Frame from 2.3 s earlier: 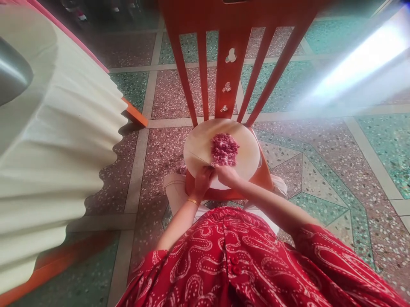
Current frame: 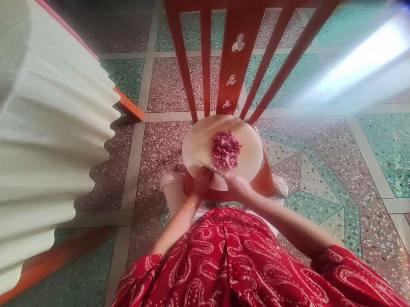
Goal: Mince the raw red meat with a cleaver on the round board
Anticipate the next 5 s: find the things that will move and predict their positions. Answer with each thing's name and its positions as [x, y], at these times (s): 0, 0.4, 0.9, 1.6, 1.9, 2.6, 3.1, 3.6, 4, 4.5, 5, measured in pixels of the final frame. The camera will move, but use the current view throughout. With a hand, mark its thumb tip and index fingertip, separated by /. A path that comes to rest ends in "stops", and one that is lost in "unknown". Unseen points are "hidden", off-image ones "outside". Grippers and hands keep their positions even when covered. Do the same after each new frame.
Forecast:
steel cleaver: [208, 166] [217, 171] [223, 168] [202, 162] [223, 164] [197, 161] [211, 170] [204, 165] [211, 166] [207, 163] [205, 167]
right hand: [228, 182]/[222, 177] [235, 185]/[229, 179] [239, 182]/[234, 178] [221, 175]/[217, 172] [241, 182]/[237, 180] [213, 172]/[211, 170] [233, 185]/[227, 177] [224, 177]/[218, 172] [234, 184]/[225, 176] [226, 177]/[220, 172] [225, 181]/[221, 177]

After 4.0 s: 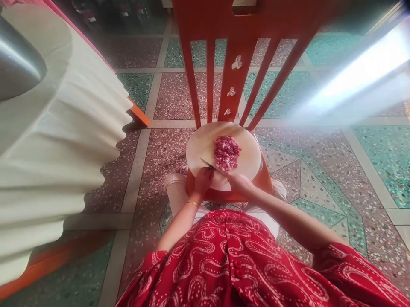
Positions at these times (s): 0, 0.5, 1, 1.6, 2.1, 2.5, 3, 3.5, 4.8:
steel cleaver: [212, 166] [208, 163] [206, 167] [214, 164] [196, 163] [211, 168] [197, 166] [207, 172] [197, 168]
right hand: [233, 183]/[225, 176] [226, 176]/[220, 172] [225, 180]/[221, 177] [235, 182]/[228, 175] [211, 173]/[209, 173] [235, 183]/[226, 174] [213, 176]/[210, 174] [227, 187]/[223, 182] [216, 178]/[211, 175]

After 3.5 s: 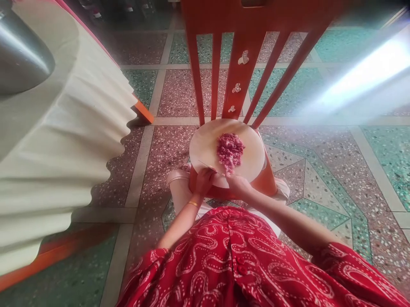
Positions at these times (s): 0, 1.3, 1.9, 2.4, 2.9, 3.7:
steel cleaver: [211, 169] [201, 164] [208, 167] [214, 166] [217, 160] [215, 164]
right hand: [231, 184]/[226, 179] [219, 175]/[215, 172] [227, 180]/[223, 178] [236, 182]/[230, 178] stops

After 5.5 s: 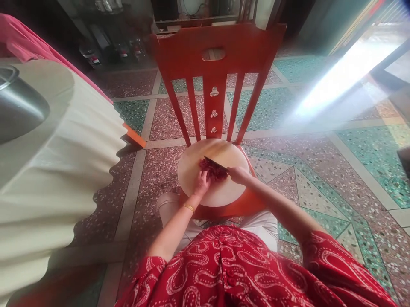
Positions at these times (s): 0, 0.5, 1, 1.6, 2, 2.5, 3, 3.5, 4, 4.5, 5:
steel cleaver: [215, 165] [210, 166] [213, 159] [212, 166] [212, 155] [215, 165] [217, 148] [219, 163] [222, 155] [223, 156] [225, 157]
pile of chopped raw red meat: [213, 171] [213, 174] [210, 181] stops
left hand: [211, 176]/[209, 173] [200, 178]/[203, 177] unknown
right hand: [229, 173]/[228, 173] [221, 181]/[219, 176] [233, 193]/[229, 178] [226, 185]/[222, 172] [226, 182]/[222, 168] [230, 184]/[226, 170] [230, 180]/[228, 166] [230, 183]/[229, 168] [235, 181]/[233, 167] unknown

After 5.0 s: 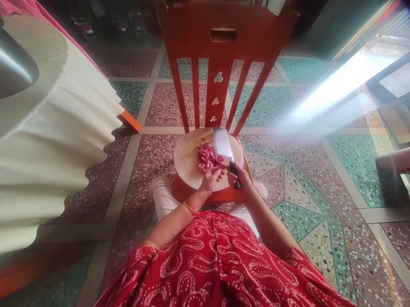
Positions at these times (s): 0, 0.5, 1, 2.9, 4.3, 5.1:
steel cleaver: [222, 143] [222, 145] [220, 153] [207, 142] [212, 146] [215, 137]
left hand: [221, 169]/[224, 168] [220, 165]/[222, 166] [203, 169]/[205, 167] [190, 167]/[192, 166] stops
right hand: [234, 161]/[226, 161] [234, 165]/[227, 165] [230, 179]/[228, 174] [223, 174]/[221, 161] [225, 166]/[225, 153] [225, 165]/[226, 152]

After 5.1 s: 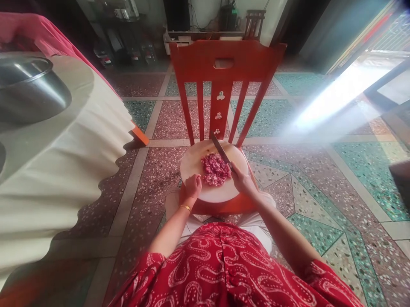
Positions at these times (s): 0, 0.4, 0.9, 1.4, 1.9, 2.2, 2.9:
steel cleaver: [220, 149] [232, 159] [228, 160] [213, 154] stops
left hand: [198, 179]/[200, 178] [199, 179]/[200, 178] [198, 179]/[200, 178] [198, 179]/[200, 178] [198, 179]/[200, 178] [198, 179]/[200, 178] [197, 187]/[199, 186]
right hand: [231, 175]/[231, 163] [246, 185]/[245, 175] [233, 183]/[234, 176] [228, 175]/[226, 164] stops

